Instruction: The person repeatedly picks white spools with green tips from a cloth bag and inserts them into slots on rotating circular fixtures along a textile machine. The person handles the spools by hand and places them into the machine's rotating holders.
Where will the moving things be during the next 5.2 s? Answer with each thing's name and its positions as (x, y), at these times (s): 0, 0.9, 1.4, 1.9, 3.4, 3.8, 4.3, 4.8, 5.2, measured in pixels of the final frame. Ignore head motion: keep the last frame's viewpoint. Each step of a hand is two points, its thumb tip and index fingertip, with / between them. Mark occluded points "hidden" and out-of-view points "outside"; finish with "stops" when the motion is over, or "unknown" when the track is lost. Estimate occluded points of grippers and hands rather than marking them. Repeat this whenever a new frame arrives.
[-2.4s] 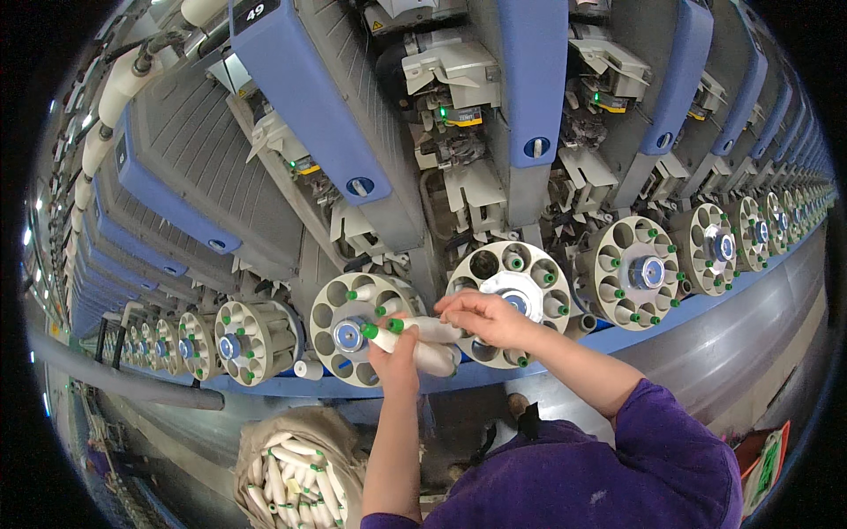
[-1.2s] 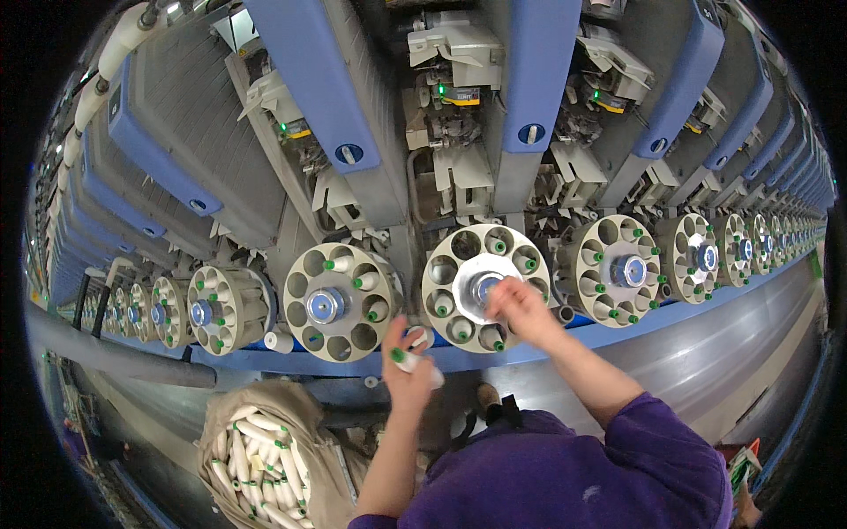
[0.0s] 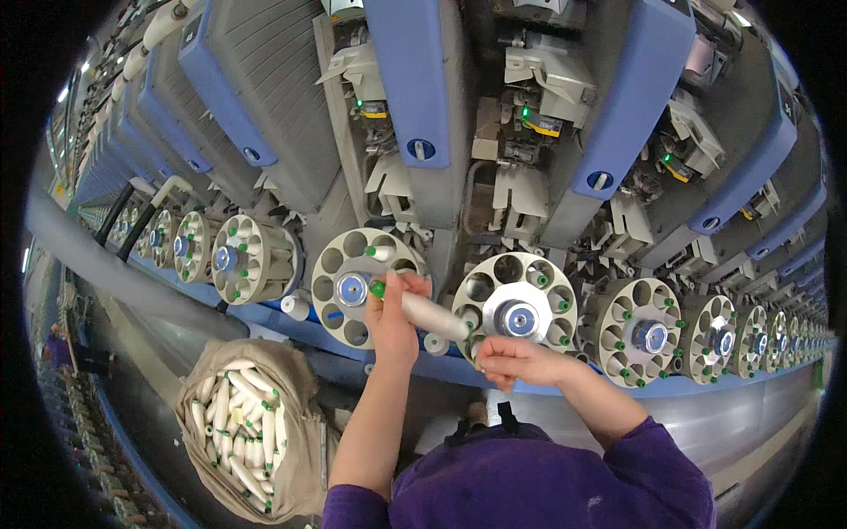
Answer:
white spool with green tip: (423, 312) (454, 323) (468, 308) (481, 288) hidden hidden hidden hidden hidden
bunch of white spools: hidden hidden hidden hidden hidden hidden (245, 458) (292, 384) (357, 333)
white spool with green tip: hidden hidden hidden hidden (314, 429) (296, 422) (277, 396) (321, 367) hidden
left hand: (393, 277)/(406, 285) (430, 268)/(440, 285) (485, 290)/(477, 291) (342, 367)/(326, 353) (278, 497)/(280, 495) (270, 501)/(274, 489) (209, 430)/(223, 428) (283, 362)/(293, 348) (378, 342)/(384, 321)
right hand: (485, 362)/(483, 370) (461, 302)/(454, 293) (485, 350)/(486, 357) (555, 315)/(563, 302) (316, 418)/(308, 413) (302, 418)/(294, 411) (280, 382)/(277, 404) (329, 364)/(331, 350) (399, 313)/(397, 304)

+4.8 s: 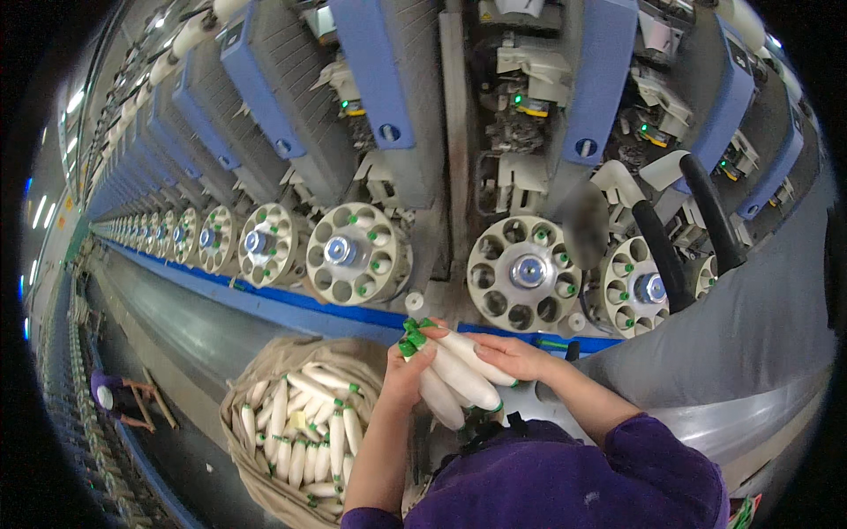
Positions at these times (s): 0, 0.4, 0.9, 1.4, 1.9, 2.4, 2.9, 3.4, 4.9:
bunch of white spools: (443, 378) (519, 307) (547, 316) (481, 313) (472, 314) (435, 296) (456, 283) hidden hidden
left hand: (432, 353)/(439, 335) (543, 313)/(547, 290) (558, 338)/(563, 320) (464, 264)/(477, 257) (447, 274)/(464, 258) (421, 257)/(424, 257) (453, 257)/(453, 253) (469, 213)/(473, 220) (511, 368)/(512, 345)
right hand: (475, 350)/(464, 337) (540, 288)/(531, 281) (595, 283)/(585, 291) (610, 318)/(612, 328) (481, 310)/(481, 307) (465, 315)/(466, 287) (480, 277)/(483, 285) (495, 263)/(489, 278) (553, 307)/(554, 317)

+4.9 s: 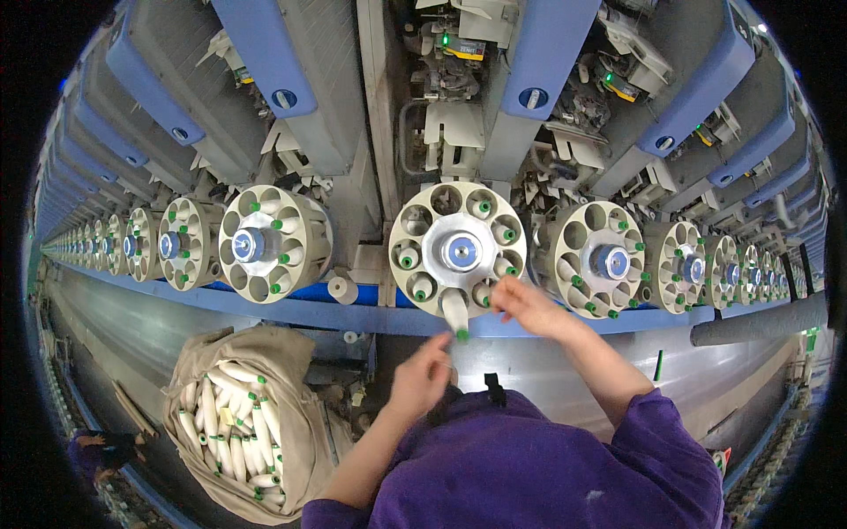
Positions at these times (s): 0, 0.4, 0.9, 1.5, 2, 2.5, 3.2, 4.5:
white spool with green tip: (421, 286) (421, 286) (429, 316) (421, 285) hidden hidden hidden hidden
bunch of white spools: hidden hidden hidden hidden hidden hidden (292, 415) (199, 351)
cloth bag of spools: (245, 423) (245, 423) (245, 423) (245, 423) (244, 426) (185, 393) stops
left hand: (449, 364)/(448, 339) (423, 314)/(409, 292) (451, 365)/(442, 355) (411, 368)/(391, 345) (272, 491)/(263, 488) (277, 485)/(267, 485) (239, 467)/(242, 453) (172, 348)/(183, 329)
right hand: (492, 293)/(494, 302) (451, 226)/(461, 217) (431, 317)/(445, 330) (499, 205)/(501, 214) (313, 325)/(318, 317) (282, 434)/(270, 417) (299, 430)/(308, 408) (215, 324)/(216, 323)

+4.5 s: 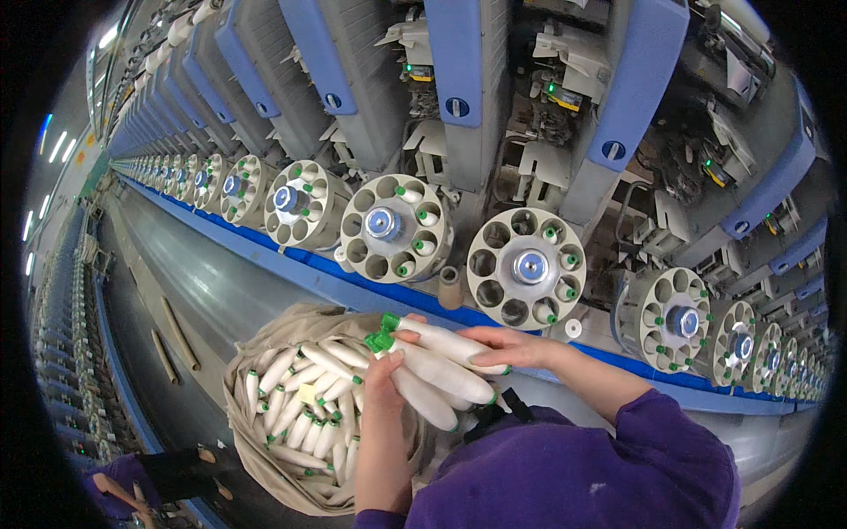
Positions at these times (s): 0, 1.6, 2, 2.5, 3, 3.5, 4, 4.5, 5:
bunch of white spools: (434, 370) (462, 254) (500, 293) hidden hidden hidden hidden hidden hidden
white spool with green tip: hidden hidden hidden hidden (501, 300) (501, 300) (507, 308) (514, 317) (516, 327)
left hand: (395, 360)/(414, 337) (469, 265)/(470, 242) (517, 286)/(509, 268) (475, 264)/(485, 278) (494, 275)/(495, 270) (488, 321)/(480, 296) (513, 327)/(508, 318) (524, 352)/(524, 343) (534, 368)/(528, 359)
right hand: (476, 344)/(456, 340) (493, 265)/(486, 271) (527, 319)/(525, 325) (551, 274)/(545, 287) (532, 230)/(520, 245) (546, 318)/(547, 307) (531, 329)/(536, 322) (573, 238)/(572, 247) (533, 318)/(536, 326)

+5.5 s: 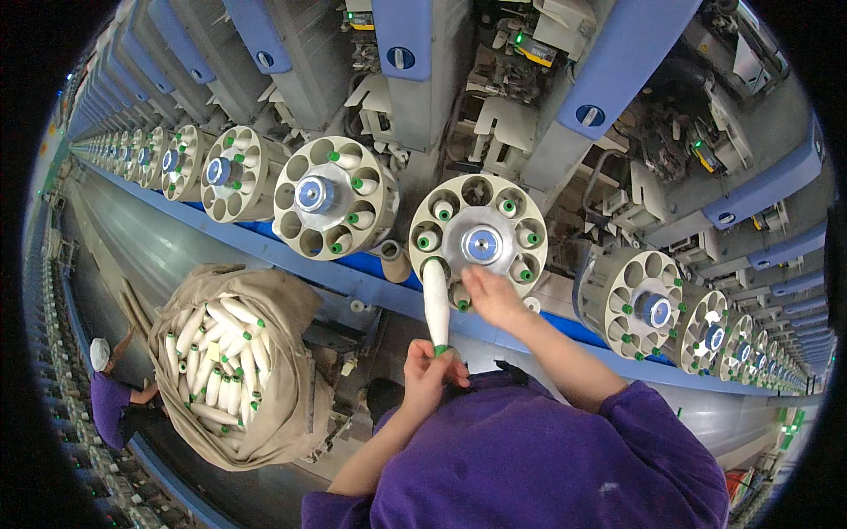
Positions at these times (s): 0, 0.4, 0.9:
white spool with green tip: (435, 304) (436, 307) (432, 280)
left hand: (447, 352)/(434, 350) (443, 360)/(436, 358) (412, 312)/(427, 311)
right hand: (461, 273)/(467, 281) (445, 272)/(456, 278) (482, 258)/(483, 273)

